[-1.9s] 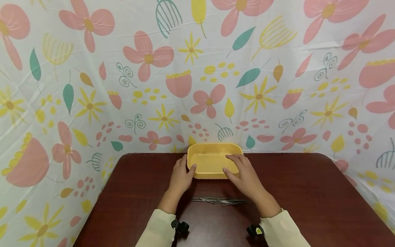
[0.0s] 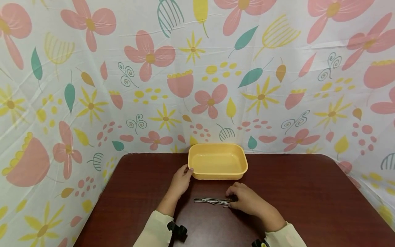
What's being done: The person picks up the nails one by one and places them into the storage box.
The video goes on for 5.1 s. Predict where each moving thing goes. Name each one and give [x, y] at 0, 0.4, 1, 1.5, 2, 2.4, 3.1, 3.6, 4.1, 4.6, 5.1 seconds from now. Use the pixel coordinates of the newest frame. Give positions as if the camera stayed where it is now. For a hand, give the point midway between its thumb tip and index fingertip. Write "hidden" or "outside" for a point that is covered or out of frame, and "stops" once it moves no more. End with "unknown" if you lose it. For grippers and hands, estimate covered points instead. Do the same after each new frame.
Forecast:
thin metal nail: hidden hidden hidden hidden hidden [232, 197] [230, 182] [232, 175] [234, 166] [233, 164] [228, 168]
right hand: [234, 202] [235, 203] [236, 203] [237, 202] [237, 200] [237, 198] [237, 183] [239, 171] [240, 162] [239, 159] [238, 155]

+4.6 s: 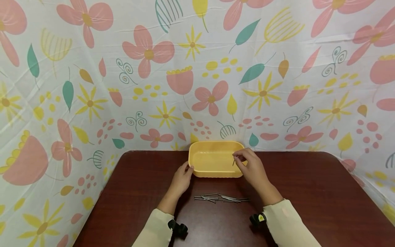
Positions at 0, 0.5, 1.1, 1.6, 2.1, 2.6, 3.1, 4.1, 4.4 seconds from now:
right hand: [240, 157] [239, 153] [238, 157] [237, 164] [236, 172] [230, 185] [233, 195] [234, 200] [234, 200]

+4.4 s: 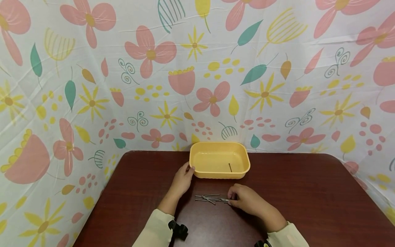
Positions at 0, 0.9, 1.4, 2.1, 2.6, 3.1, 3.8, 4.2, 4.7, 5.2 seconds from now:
thin metal nail: hidden [226, 198] [225, 195] [226, 181] [227, 172] [228, 163] [225, 164] hidden hidden hidden
right hand: [235, 201] [236, 200] [236, 197] [235, 185] [237, 176] [237, 167] [236, 162] [236, 158] [235, 162] [235, 169]

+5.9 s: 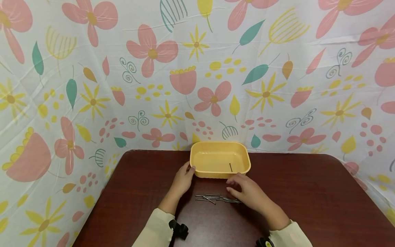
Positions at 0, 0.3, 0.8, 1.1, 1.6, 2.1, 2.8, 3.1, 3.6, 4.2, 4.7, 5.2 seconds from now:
thin metal nail: hidden hidden hidden hidden hidden hidden hidden [228, 199] [227, 198] [227, 192] [228, 179] [227, 169]
right hand: [234, 187] [234, 194] [237, 200] [237, 202] [238, 203] [238, 202] [238, 201] [238, 201] [238, 200] [238, 194] [237, 181] [237, 172]

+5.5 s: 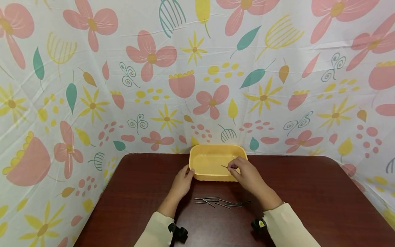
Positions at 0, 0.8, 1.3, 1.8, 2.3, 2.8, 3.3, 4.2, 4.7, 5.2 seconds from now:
thin metal nail: [225, 167] [225, 162] [217, 173] stops
right hand: [235, 170] [234, 165] [232, 159] [232, 163] [233, 169] [237, 181] [241, 191] [247, 203] stops

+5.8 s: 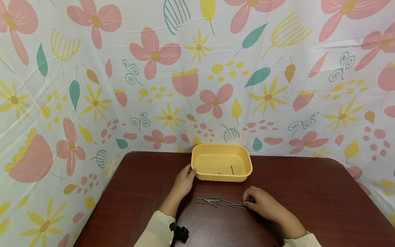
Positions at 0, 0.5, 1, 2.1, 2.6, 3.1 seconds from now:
thin metal nail: [240, 202] [241, 199] [239, 191] [234, 163] [233, 159] [229, 171]
right hand: [251, 203] [250, 200] [249, 193] [244, 166] [242, 161] [240, 153]

